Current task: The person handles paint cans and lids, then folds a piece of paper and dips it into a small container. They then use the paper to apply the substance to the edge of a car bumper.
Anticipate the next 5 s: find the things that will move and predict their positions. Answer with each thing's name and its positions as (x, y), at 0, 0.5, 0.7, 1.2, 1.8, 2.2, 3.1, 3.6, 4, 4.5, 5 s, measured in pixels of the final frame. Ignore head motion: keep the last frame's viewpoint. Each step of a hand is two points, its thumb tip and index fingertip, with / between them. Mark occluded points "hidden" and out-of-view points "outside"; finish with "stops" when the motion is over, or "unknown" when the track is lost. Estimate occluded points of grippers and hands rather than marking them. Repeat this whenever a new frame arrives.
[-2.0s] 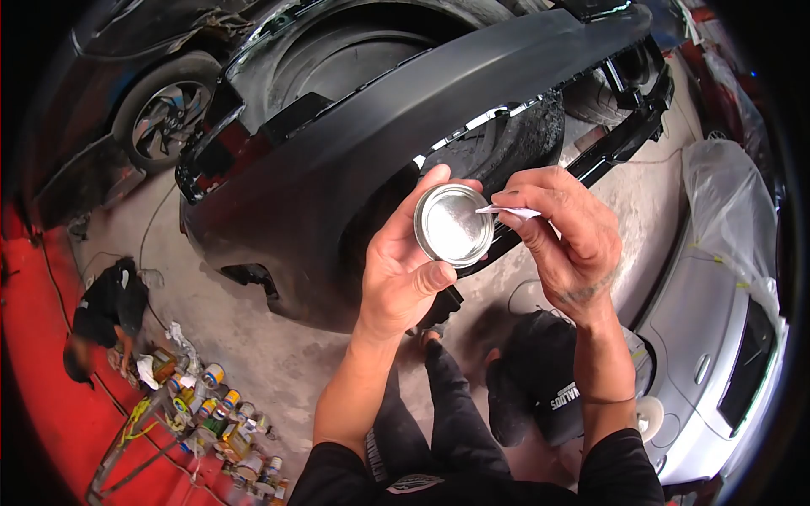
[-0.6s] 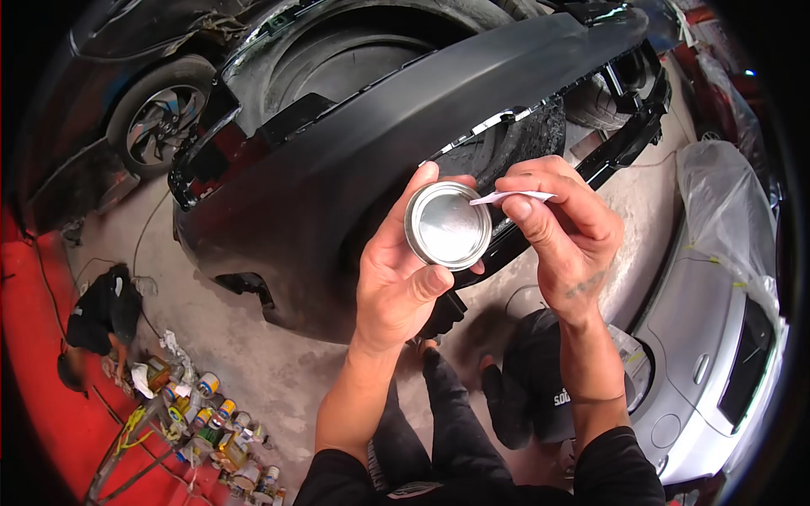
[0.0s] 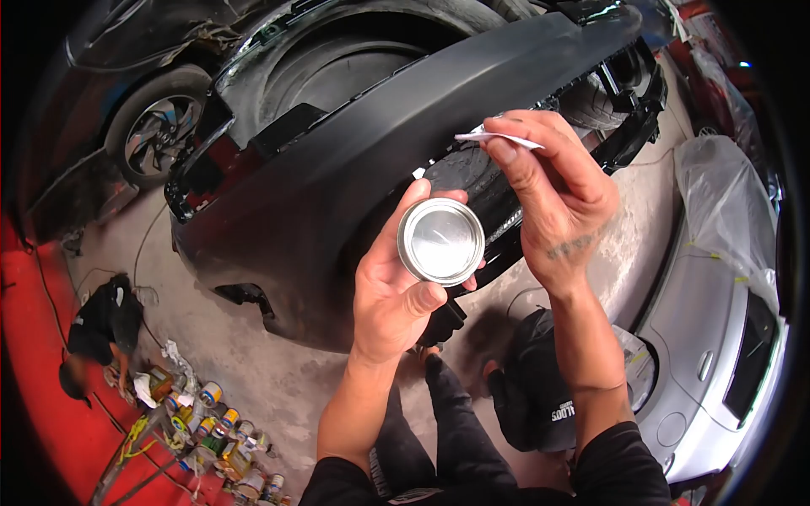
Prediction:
small round metal can: (440, 242) (440, 250) (441, 250) (440, 249) (440, 250) (441, 250) (439, 246) (439, 235) (442, 227) stops
folded piece of white paper: (499, 137) (483, 122) (482, 123) (481, 124) (495, 128) (484, 131) (512, 168) (488, 216) (495, 206) (499, 185) (482, 128)
left hand: (446, 292)/(417, 174) (442, 298)/(416, 181) (440, 298)/(417, 181) (442, 298)/(420, 179) (441, 299)/(419, 180) (443, 302)/(421, 179) (438, 306)/(421, 179) (444, 286)/(414, 167) (447, 276)/(414, 160) (445, 271)/(413, 159) (440, 277)/(414, 159)
right hand: (492, 144)/(493, 123) (478, 128)/(480, 108) (477, 129)/(480, 110) (474, 131)/(478, 109) (488, 137)/(490, 112) (480, 141)/(481, 115) (500, 175)/(504, 149) (485, 222)/(485, 198) (489, 209)/(491, 187) (492, 190)/(490, 162) (474, 135)/(479, 109)

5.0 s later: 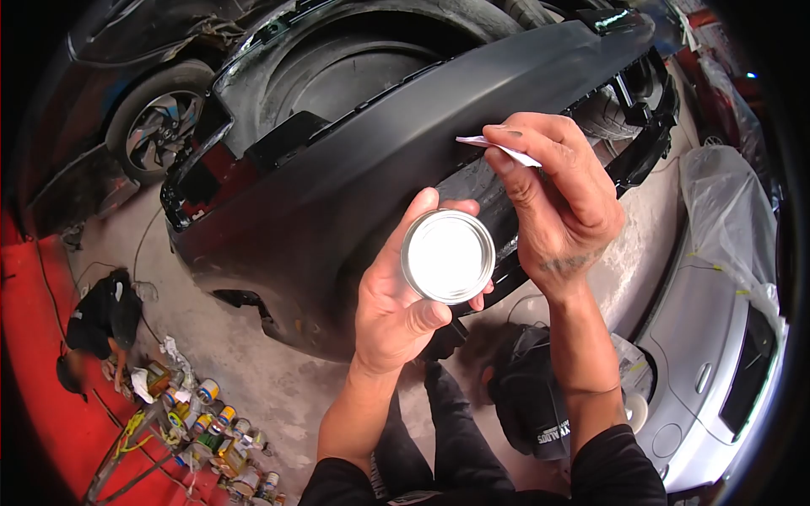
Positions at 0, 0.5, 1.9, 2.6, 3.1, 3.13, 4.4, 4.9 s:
folded piece of white paper: (499, 148) (495, 146) (498, 150) (519, 166) (508, 229) (508, 230) (505, 153) (497, 151)
right hand: (489, 154)/(498, 128) (483, 152)/(491, 126) (485, 158)/(495, 132) (503, 174)/(514, 146) (499, 233)/(504, 208) (499, 234)/(503, 208) (497, 160)/(504, 133) (486, 158)/(491, 131)

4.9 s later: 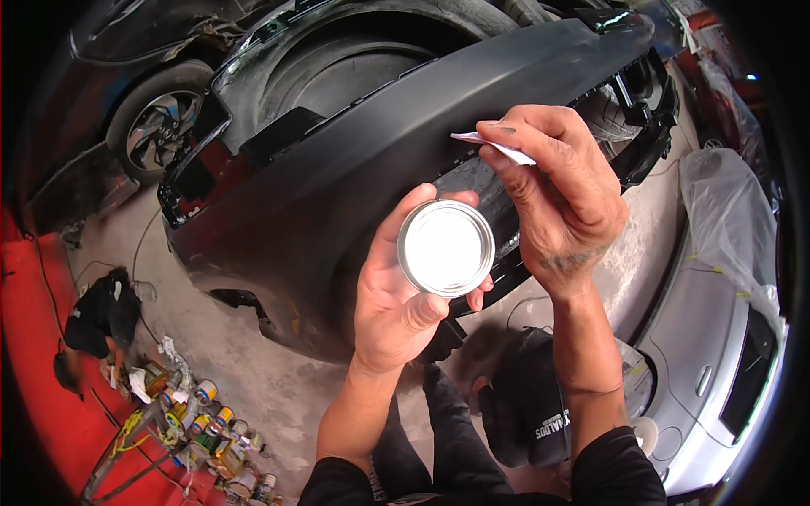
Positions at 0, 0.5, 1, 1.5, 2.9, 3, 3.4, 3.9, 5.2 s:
small round metal can: (445, 248) (445, 249) (446, 248) (446, 250) (643, 296) (670, 292) (744, 273) hidden (730, 77)
folded piece of white paper: (494, 144) (497, 144) (494, 149) (501, 151) (687, 315) (707, 309) (761, 299) hidden hidden
left hand: (442, 305)/(419, 174) (442, 307)/(419, 173) (443, 307)/(419, 174) (444, 308)/(418, 174) (650, 352)/(619, 211) (676, 346)/(650, 214) (753, 311)/(731, 206) unknown
right hand: (483, 153)/(487, 123) (485, 154)/(492, 122) (493, 155)/(491, 125) (497, 159)/(497, 127) (677, 316)/(695, 296) (698, 313)/(714, 292) (756, 302)/(766, 285) unknown

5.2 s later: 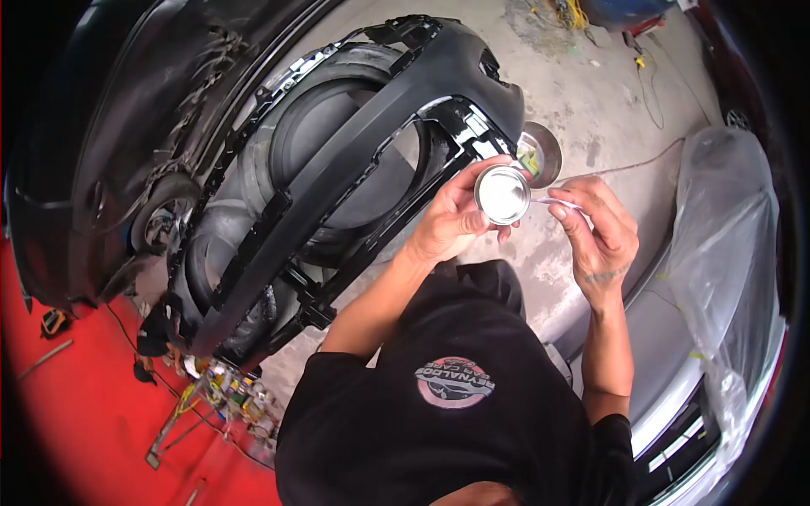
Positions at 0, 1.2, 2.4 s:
small round metal can: (502, 195) (563, 120) (429, 178)
folded piece of white paper: (554, 201) (596, 96) (427, 143)
left hand: (485, 219)/(506, 155) (570, 140)/(537, 93) (447, 184)/(398, 177)
right hand: (551, 206)/(555, 193) (592, 103)/(587, 94) (426, 145)/(419, 143)

